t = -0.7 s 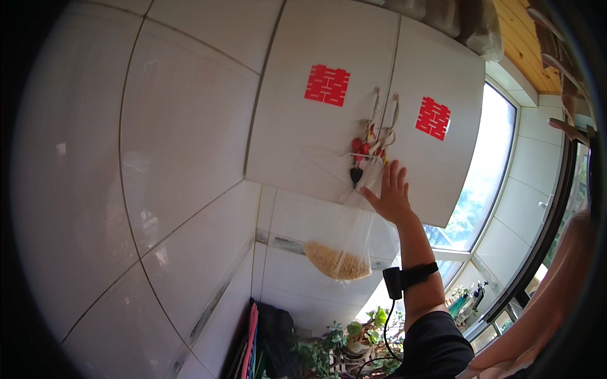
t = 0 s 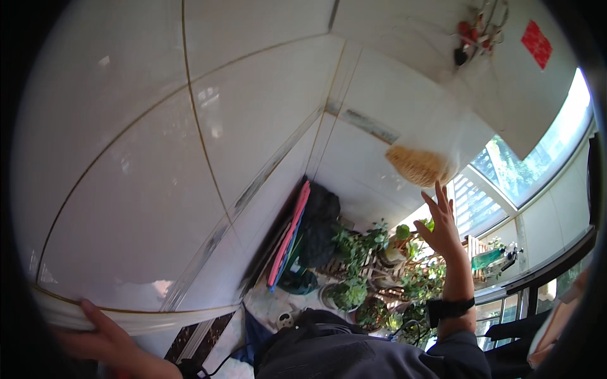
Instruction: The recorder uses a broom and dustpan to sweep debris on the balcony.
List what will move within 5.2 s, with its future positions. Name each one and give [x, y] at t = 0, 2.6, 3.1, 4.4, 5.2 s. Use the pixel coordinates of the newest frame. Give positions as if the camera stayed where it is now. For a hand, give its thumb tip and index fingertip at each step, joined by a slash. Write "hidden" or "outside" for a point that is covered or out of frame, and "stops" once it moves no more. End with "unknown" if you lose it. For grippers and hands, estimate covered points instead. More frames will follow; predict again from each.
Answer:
folded navy umbrella: [254, 339] [258, 345] [254, 347] [232, 343] [231, 328]
left hand: [75, 299]/[50, 302] [228, 355]/[235, 347] [249, 378]/[251, 373] [212, 375]/[211, 373] [232, 365]/[229, 356]
right hand: [419, 208]/[428, 180] [278, 377]/[282, 375] outside [236, 368]/[238, 368] [246, 352]/[240, 348]

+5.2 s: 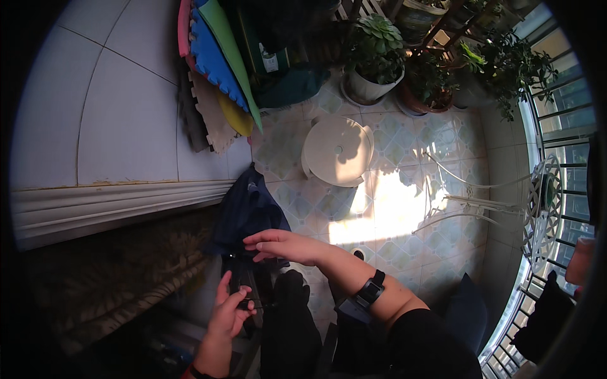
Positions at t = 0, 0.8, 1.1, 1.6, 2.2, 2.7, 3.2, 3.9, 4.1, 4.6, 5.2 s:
folded navy umbrella: [247, 220] [229, 188] [239, 192] [249, 206] [229, 277] [209, 321] [179, 284] [177, 136] [181, 130] [163, 111] [155, 89]
round cream plastic stool: [338, 152] [355, 176] [394, 222] [412, 246] stops
white lattice metal plant stand: [541, 208] [541, 208] [541, 208] [541, 208] [524, 179] [374, 104] [292, 82] [290, 80] [288, 82] [235, 107] [229, 108]
small brown cylindrical roll: hidden hidden hidden [293, 95] [293, 95] [293, 95] [293, 95] [293, 95] [293, 95] [293, 95] [231, 116]
left hand: [254, 293]/[246, 275] [175, 264]/[178, 247] [174, 254]/[178, 238] [179, 241]/[180, 224] [180, 312]/[180, 309] [185, 348]/[184, 340] [164, 312]/[165, 291] [167, 98]/[160, 96] [171, 82]/[162, 82] [173, 80]/[162, 83] [215, 98]/[194, 87]
right hand: [261, 248]/[252, 247] [356, 180]/[356, 174] [394, 225]/[395, 224] [437, 261]/[431, 257] [519, 228]/[516, 215] [420, 173]/[407, 152] [341, 136]/[332, 123] [345, 129]/[337, 145] [364, 105]/[361, 115] [299, 150]/[292, 153] [306, 141]/[305, 146]

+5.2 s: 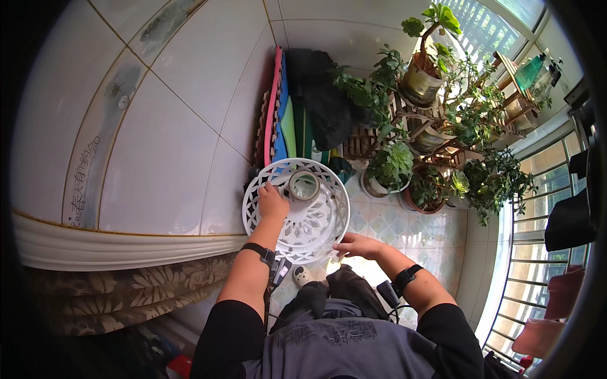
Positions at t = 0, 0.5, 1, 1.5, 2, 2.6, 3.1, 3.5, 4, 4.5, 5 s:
wide clear tape roll with green core: [303, 186] [303, 186] [300, 183] [278, 200] [284, 203] [279, 205] [213, 57] [106, 78] [81, 45] outside outside
small brown cylindrical roll: [282, 194] [302, 196] [297, 198] [266, 209] [280, 204] [278, 219] [244, 182] [209, 227] [205, 197] [244, 135] [245, 125]
left hand: [286, 198]/[273, 184] [309, 202]/[309, 184] [307, 210]/[313, 198] [276, 222]/[280, 201] [282, 225]/[287, 203] [278, 217]/[279, 195] [223, 133]/[216, 96] [109, 203]/[113, 135] [58, 156]/[86, 93] outside outside
right hand: [334, 245]/[332, 243] [445, 272]/[443, 271] [411, 346]/[411, 344] [404, 350]/[401, 347] [386, 366]/[384, 365] [444, 229]/[443, 221] unknown

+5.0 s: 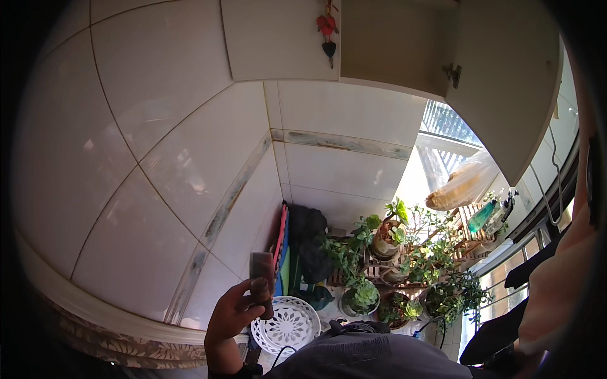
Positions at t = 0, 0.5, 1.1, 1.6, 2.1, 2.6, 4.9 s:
white cabinet door with red emblem and keys: [280, 36] [280, 36] [279, 25] [198, 61] [270, 42] stops
wide clear tape roll with green core: [262, 269] [260, 286] [245, 294] [261, 231] [249, 206] [250, 259] hidden
small brown cylindrical roll: [262, 297] [265, 315] [257, 318] [271, 256] [264, 221] [306, 33] hidden
left hand: [263, 309]/[260, 280] [269, 325]/[260, 299] [262, 325]/[251, 304] [276, 273]/[266, 244] [265, 244]/[258, 219] [255, 280]/[252, 263] [202, 331]/[192, 322]
right hand: [494, 319]/[483, 307] [341, 115]/[346, 88] [303, 49]/[319, 47] [189, 99]/[204, 79] [261, 212]/[254, 202] [309, 23]/[319, 21] [441, 54]/[448, 42]

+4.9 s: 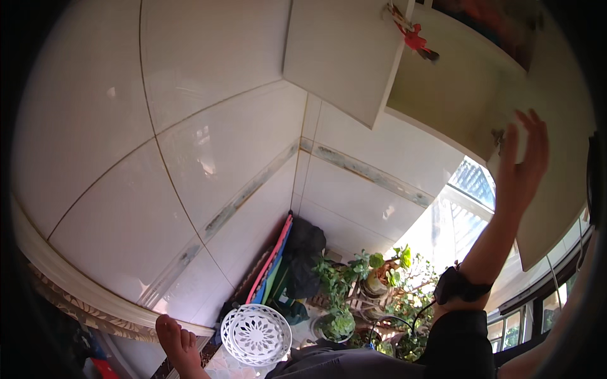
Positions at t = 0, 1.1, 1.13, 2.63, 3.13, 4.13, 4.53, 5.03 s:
white cabinet door with red emblem and hanger: [560, 152] [507, 82] [495, 77] hidden hidden hidden hidden hidden
left hand: [176, 325]/[167, 312] [165, 338]/[174, 329] [164, 343]/[174, 333] outside unknown
right hand: [512, 127]/[520, 115] [399, 148]/[440, 110] [381, 147]/[417, 109] [312, 368]/outside outside [120, 372]/[120, 369] [93, 354]/[92, 352] [70, 323]/[65, 314]

